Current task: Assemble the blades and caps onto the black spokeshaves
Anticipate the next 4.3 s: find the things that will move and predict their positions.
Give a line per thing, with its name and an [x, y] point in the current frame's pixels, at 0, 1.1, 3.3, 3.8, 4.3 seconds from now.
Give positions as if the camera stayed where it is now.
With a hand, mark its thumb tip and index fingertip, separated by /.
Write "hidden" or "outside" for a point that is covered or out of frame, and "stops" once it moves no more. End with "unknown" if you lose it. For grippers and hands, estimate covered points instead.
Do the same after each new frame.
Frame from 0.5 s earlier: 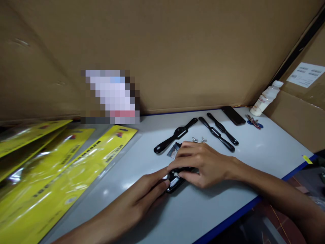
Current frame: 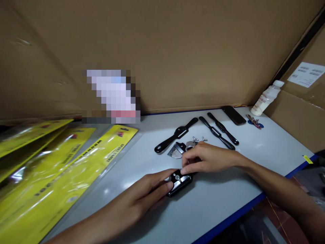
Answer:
black spokeshave: [179, 182] [181, 193] [136, 130] [148, 127] [141, 133]
silver thumb screw: [177, 178] [180, 188] [135, 130] [137, 130] [138, 130]
left hand: [179, 184]/[186, 189] [182, 193]/[187, 200] [137, 135]/[133, 134] [160, 133]/[152, 129] [176, 130]/[172, 133]
right hand: [180, 175]/[189, 174] [179, 196]/[172, 194] [199, 130]/[194, 128] [204, 122]/[201, 125] [207, 120]/[203, 122]

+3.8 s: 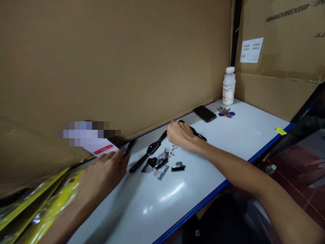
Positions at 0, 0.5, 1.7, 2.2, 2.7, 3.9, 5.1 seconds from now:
black spokeshave: [125, 152] [120, 159] stops
black spokeshave: [153, 148] [155, 146] [116, 171] [117, 171] [117, 170] [129, 171] [133, 172]
slotted steel blade: [148, 167] hidden hidden [152, 168] [137, 160] [134, 168] [138, 168]
black spokeshave cap: hidden hidden hidden hidden hidden [157, 155] [173, 154]
left hand: [129, 156]/[127, 154] [152, 146]/[151, 149] [124, 166]/[126, 175] [122, 166]/[127, 176] [121, 165]/[127, 177] [134, 169]/[134, 186] [137, 169]/[135, 186]
right hand: [170, 131]/[171, 133] [172, 129]/[173, 131] [147, 172]/[147, 161] [156, 174]/[153, 169] [137, 158]/[138, 160] [155, 137]/[154, 136] [166, 156]/[174, 151]

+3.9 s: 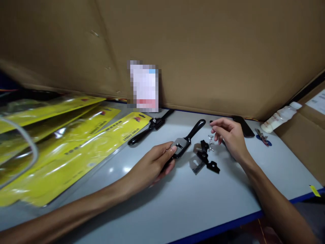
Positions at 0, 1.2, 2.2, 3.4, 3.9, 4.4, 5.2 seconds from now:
black spokeshave: [180, 147] [183, 149] [184, 149] [185, 153] [182, 153] [183, 153] [187, 158]
slotted steel blade: [180, 144] [182, 146] [184, 146] [185, 150] hidden hidden hidden
black spokeshave cap: [204, 145] [204, 150] [200, 149] [198, 143] [183, 150] [183, 150] [187, 155]
left hand: [183, 146]/[172, 162] [184, 148]/[173, 164] [184, 149]/[175, 162] [187, 152]/[176, 165] [181, 148]/[178, 162] [184, 152]/[173, 164] [189, 160]/[176, 170]
right hand: [213, 128]/[210, 126] [200, 147]/[207, 147] [203, 148]/[207, 148] [201, 146]/[204, 145] [191, 145]/[188, 151] [193, 145]/[186, 144] [189, 163]/[186, 154]

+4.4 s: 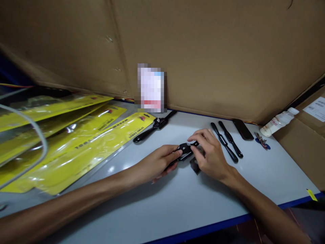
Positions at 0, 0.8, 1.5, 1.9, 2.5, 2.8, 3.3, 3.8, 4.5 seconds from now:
black spokeshave: [185, 152] [188, 157] [186, 158] [187, 160] [187, 161] [189, 158] stops
black spokeshave cap: [184, 149] [188, 155] [186, 156] [187, 157] [187, 157] [188, 156] stops
left hand: [185, 151]/[175, 163] [190, 159]/[177, 168] [190, 158]/[176, 169] [190, 157]/[177, 170] [190, 159]/[179, 170] [191, 159]/[178, 169] stops
right hand: [195, 145]/[188, 143] [189, 162]/[187, 154] [189, 161]/[182, 147] [187, 168]/[181, 148] [188, 167]/[180, 150] [192, 164]/[187, 153] [221, 127]/[219, 126] [218, 143]/[216, 142] [219, 142]/[217, 145]

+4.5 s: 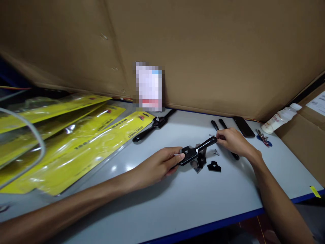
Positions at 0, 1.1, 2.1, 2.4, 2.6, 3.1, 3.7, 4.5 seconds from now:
black spokeshave: [188, 155] [185, 158] [184, 162] [184, 161] [183, 159] [184, 159] [185, 158] [184, 163]
black spokeshave cap: [188, 152] [186, 153] [184, 159] [184, 158] [183, 156] [184, 157] [185, 155] [184, 160]
silver thumb screw: [216, 137] hidden [184, 155] [184, 152] [183, 154] [184, 153] [184, 152] [185, 155]
right hand: [219, 140]/[218, 143] [191, 150]/[190, 156] [189, 155]/[185, 158] [187, 151]/[180, 150] [184, 156]/[182, 156] [188, 156]/[179, 155] [188, 155]/[181, 152] [190, 155]/[184, 156]

